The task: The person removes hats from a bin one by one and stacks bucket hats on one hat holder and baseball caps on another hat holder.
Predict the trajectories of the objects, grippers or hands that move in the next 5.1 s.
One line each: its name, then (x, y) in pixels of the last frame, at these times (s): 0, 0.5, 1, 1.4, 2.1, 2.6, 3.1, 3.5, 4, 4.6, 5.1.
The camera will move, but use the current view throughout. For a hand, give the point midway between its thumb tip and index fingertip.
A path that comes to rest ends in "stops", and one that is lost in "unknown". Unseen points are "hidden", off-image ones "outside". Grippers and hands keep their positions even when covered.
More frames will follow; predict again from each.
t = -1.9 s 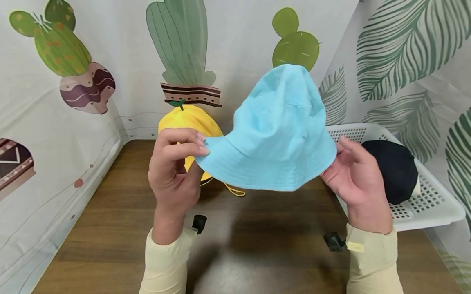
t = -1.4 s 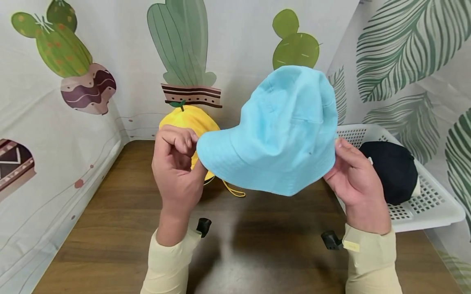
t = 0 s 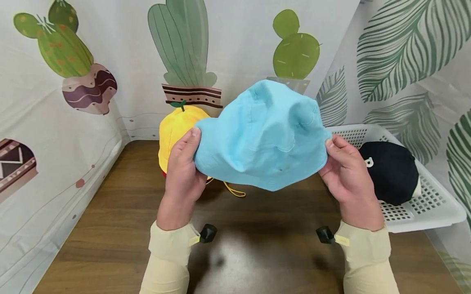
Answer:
light blue bucket hat: (266, 137) (243, 137) (216, 122) (199, 112) (186, 119) (188, 127) (189, 134) (190, 137) stops
left hand: (200, 127) (184, 122) (163, 111) (150, 104) (145, 116) (150, 127) (151, 137) (155, 144) (158, 148) stops
right hand: (317, 139) (291, 137) (263, 119) (241, 111) (221, 118) (220, 126) (221, 132) (220, 137) (221, 140) stops

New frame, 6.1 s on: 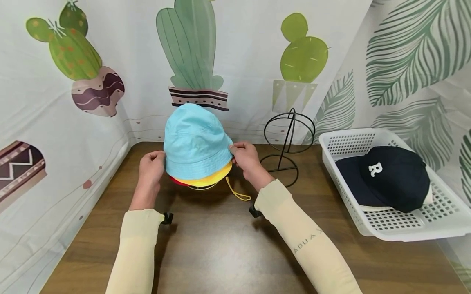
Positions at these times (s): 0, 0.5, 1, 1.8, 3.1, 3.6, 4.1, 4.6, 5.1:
left hand: (159, 152) (157, 150) (151, 148) (182, 156) (273, 175) (294, 169) (312, 172) (328, 173) (336, 171)
right hand: (226, 146) (231, 147) (236, 151) (267, 155) (347, 138) (384, 129) (402, 132) (407, 144) (414, 154)

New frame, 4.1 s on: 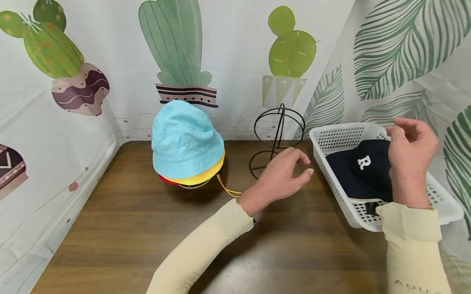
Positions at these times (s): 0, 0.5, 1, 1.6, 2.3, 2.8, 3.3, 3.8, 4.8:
navy baseball cap with white R: (372, 171) (372, 171) (376, 169) (382, 169) (399, 156) (398, 153) (399, 154) (398, 161) (370, 183)
left hand: (303, 167) (318, 168) (326, 166) (325, 166) (325, 154) (324, 156) (323, 162) (316, 160) (286, 169)
right hand: (389, 125) (394, 137) (401, 147) (394, 149) (407, 129) (414, 126) (416, 130) (420, 130) (394, 148)

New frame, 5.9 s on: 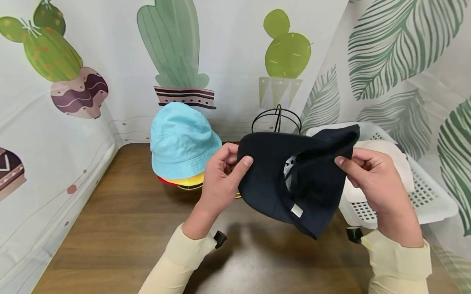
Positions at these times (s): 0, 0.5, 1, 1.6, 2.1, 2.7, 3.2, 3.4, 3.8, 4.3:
navy baseball cap with white R: (298, 177) (291, 170) (281, 163) (278, 160) (271, 150) (267, 148) (267, 150) (266, 149) (262, 142) (260, 148)
left hand: (245, 158) (238, 153) (235, 153) (233, 156) (218, 148) (204, 142) (204, 144) (202, 148) (204, 158) (229, 180)
right hand: (336, 166) (327, 163) (301, 170) (281, 170) (305, 166) (333, 151) (337, 152) (334, 154) (314, 173) (297, 164)

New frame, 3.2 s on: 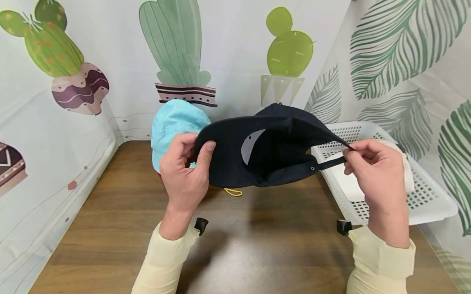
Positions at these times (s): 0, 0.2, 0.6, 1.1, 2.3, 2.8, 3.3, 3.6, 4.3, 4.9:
navy baseball cap with white R: (269, 148) (267, 146) (264, 140) (262, 145) (300, 188) (301, 193) (290, 196) (283, 189) (276, 157) (282, 122)
left hand: (205, 141) (204, 145) (205, 155) (230, 176) (240, 179) (243, 159) (236, 155) (227, 149) (223, 118) (239, 83)
right hand: (338, 151) (335, 153) (315, 171) (299, 161) (343, 135) unknown

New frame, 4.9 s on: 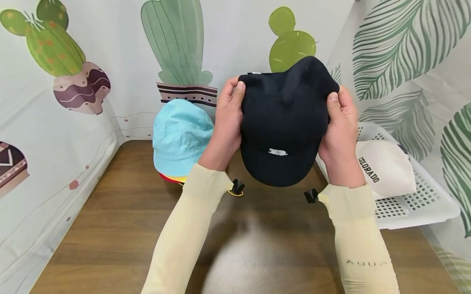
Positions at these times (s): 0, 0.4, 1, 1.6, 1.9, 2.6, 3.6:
navy baseball cap with white R: (284, 123) (281, 119) (283, 123) (279, 131) (277, 136) stops
left hand: (242, 83) (243, 85) (247, 98) (244, 116) (240, 123) (239, 124) (239, 120)
right hand: (320, 89) (310, 94) (305, 101) (302, 122) (300, 126) stops

